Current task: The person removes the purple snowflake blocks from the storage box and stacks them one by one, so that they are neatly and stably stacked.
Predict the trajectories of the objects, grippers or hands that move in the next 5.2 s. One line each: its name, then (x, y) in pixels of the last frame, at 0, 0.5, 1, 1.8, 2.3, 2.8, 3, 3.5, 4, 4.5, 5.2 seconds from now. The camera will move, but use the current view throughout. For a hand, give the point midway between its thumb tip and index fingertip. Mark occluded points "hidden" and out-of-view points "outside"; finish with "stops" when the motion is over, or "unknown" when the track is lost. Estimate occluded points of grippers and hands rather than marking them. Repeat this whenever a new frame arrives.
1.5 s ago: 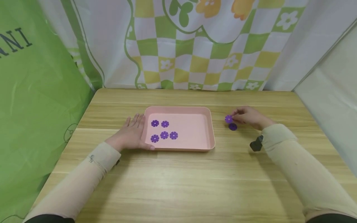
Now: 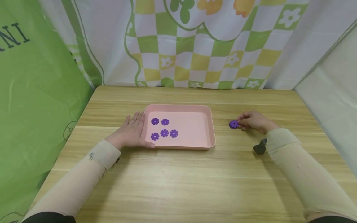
right hand: (239, 122) (239, 122) (239, 122) (238, 122) (238, 120) (228, 109) (215, 107) (187, 113) (173, 125) (171, 128) (174, 133)

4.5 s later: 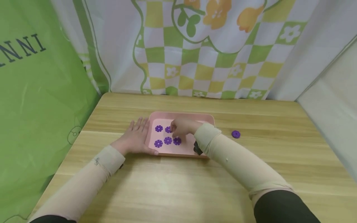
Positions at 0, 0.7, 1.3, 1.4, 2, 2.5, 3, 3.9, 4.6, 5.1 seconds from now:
purple snowflake block: (177, 141) (177, 141) (176, 142) (176, 141) (177, 141) (181, 138) (191, 129) (221, 120) (233, 127) (237, 132)
right hand: (175, 135) (178, 139) (179, 142) (179, 142) (180, 140) (184, 135) (195, 126) (224, 118) (237, 126) (242, 129)

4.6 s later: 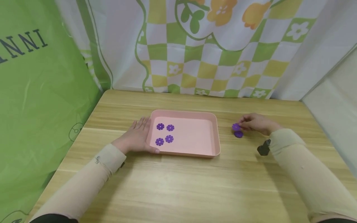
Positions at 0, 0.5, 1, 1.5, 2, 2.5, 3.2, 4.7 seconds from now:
right hand: (239, 125) (245, 129) (244, 130) (244, 131) (243, 131) (244, 130) (223, 116) (172, 127)

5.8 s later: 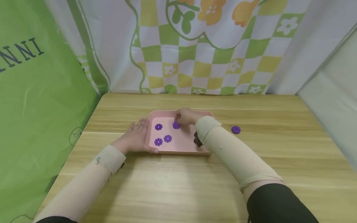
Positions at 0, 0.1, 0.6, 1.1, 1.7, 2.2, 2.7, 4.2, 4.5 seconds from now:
purple snowflake block: (176, 125) (179, 124) (188, 119) (202, 115) (214, 115) (224, 116) (234, 121) (237, 128) (236, 128)
right hand: (180, 122) (183, 121) (193, 117) (206, 113) (218, 112) (228, 114) (238, 120) (241, 126) (240, 126)

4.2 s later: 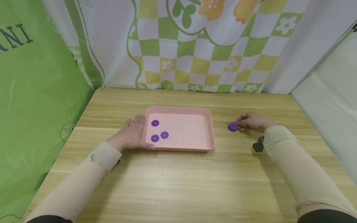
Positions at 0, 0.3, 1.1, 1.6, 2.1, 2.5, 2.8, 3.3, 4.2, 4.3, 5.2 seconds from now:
right hand: (237, 124) (237, 124) (237, 124) (237, 123) (228, 112) (206, 111) (191, 113) (173, 124) (166, 135) (166, 136) (172, 127)

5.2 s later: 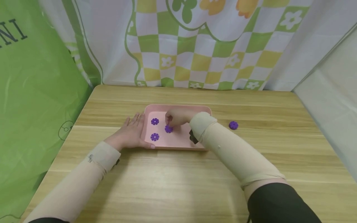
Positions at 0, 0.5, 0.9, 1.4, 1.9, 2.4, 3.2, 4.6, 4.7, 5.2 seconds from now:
purple snowflake block: (168, 129) (180, 122) (189, 113) (199, 109) (214, 108) (226, 112) (237, 119) (235, 124) stops
right hand: (172, 126) (184, 119) (193, 111) (204, 107) (219, 107) (231, 111) (242, 117) (239, 122) stops

